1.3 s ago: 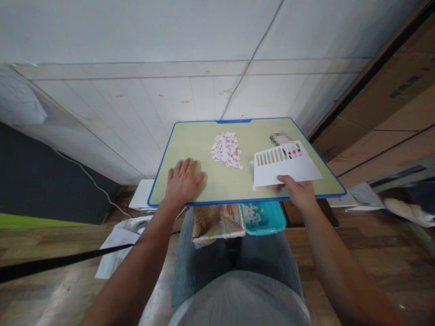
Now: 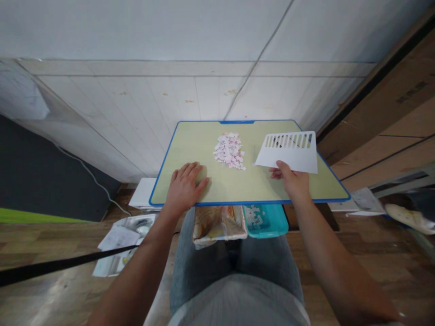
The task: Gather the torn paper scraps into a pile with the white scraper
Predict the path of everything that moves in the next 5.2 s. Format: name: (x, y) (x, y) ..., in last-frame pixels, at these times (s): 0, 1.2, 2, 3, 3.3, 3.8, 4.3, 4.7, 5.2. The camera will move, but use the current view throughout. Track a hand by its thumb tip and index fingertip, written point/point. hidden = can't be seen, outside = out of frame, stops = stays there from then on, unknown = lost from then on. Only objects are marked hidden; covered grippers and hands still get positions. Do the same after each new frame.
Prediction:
white slotted plastic scraper: (288, 152) (288, 172) (289, 163) (275, 153) (278, 154) (286, 157) (290, 161) (288, 169) (289, 172)
small white paper scrap: (256, 165) (261, 199) hidden hidden hidden hidden hidden hidden hidden
small white paper scrap: hidden hidden hidden (243, 169) (246, 172) (252, 171) (257, 183) (258, 192) (261, 198)
right hand: (274, 161)/(277, 166) (282, 181)/(287, 178) (280, 174)/(285, 172) (265, 164)/(268, 168) (267, 166)/(269, 171) (275, 168)/(275, 171) (281, 172)/(286, 174) (280, 178)/(285, 184) (282, 180)/(289, 189)

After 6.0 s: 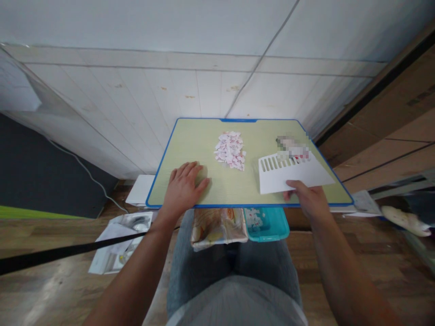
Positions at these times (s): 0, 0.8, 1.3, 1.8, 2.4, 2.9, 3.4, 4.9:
white slotted plastic scraper: (292, 172) (252, 150) (252, 152) (244, 152) (252, 157) (259, 158) (258, 158) (255, 175)
right hand: (282, 179)/(288, 186) (241, 161)/(243, 169) (241, 163)/(244, 173) (238, 163)/(241, 176) (241, 166)/(244, 179) (247, 168)/(249, 177) (248, 168)/(250, 180) (247, 188)/(254, 201)

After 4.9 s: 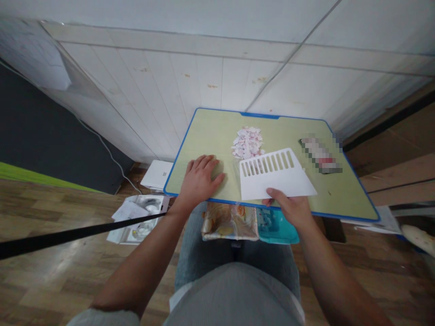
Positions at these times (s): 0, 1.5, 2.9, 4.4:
white slotted plastic scraper: (274, 176) (290, 165) (274, 164) (270, 165)
right hand: (264, 188)/(268, 202) (274, 170)/(275, 178) (263, 175)/(265, 186) (263, 179)/(264, 193)

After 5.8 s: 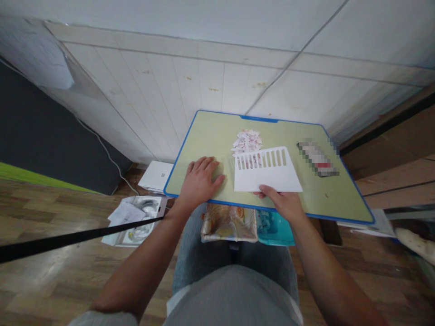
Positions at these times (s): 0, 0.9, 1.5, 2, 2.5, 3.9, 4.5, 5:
white slotted plastic scraper: (265, 171) (262, 176) (286, 166) (272, 158) (274, 160) (255, 158) (254, 156) (261, 161)
left hand: (221, 175)/(220, 165) (219, 173)/(219, 165) (218, 174)/(219, 165) (218, 175)/(219, 165) (218, 175)/(219, 165) (203, 173)/(211, 165) (200, 171)/(208, 163) (207, 173)/(213, 167)
right hand: (259, 185)/(262, 198) (258, 190)/(259, 196) (274, 176)/(273, 180) (262, 168)/(261, 182) (263, 171)/(261, 185) (247, 169)/(245, 180) (245, 168)/(243, 176) (253, 173)/(252, 181)

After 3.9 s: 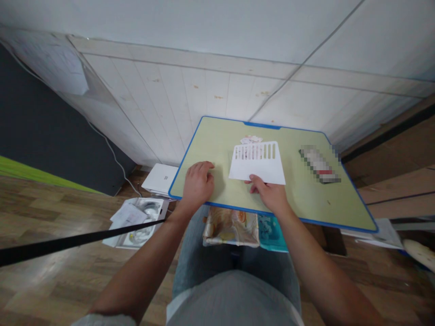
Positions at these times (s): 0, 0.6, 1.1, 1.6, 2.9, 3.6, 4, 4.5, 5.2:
white slotted plastic scraper: (257, 163) (256, 160) (263, 166) (274, 168) (275, 176) (279, 167) (281, 169) (269, 176) (266, 181)
right hand: (249, 174)/(247, 184) (247, 172)/(246, 180) (256, 177)/(255, 185) (264, 178)/(262, 188) (267, 187)/(268, 196) (268, 177)/(268, 187) (271, 179)/(271, 184) (265, 187)/(268, 196) (263, 193)/(265, 198)

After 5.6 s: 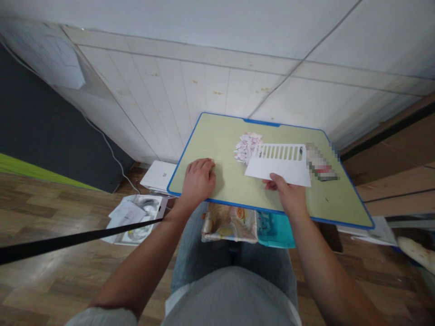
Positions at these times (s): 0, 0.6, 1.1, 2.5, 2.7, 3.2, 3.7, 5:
white slotted plastic scraper: (279, 164) (271, 156) (275, 160) (265, 173) (267, 174) (264, 178) (280, 165) (271, 164)
right hand: (268, 173)/(268, 181) (261, 165)/(260, 173) (264, 169)/(263, 176) (263, 186)/(264, 196) (263, 187)/(264, 196) (261, 190)/(263, 193) (271, 175)/(271, 179) (263, 175)/(263, 181)

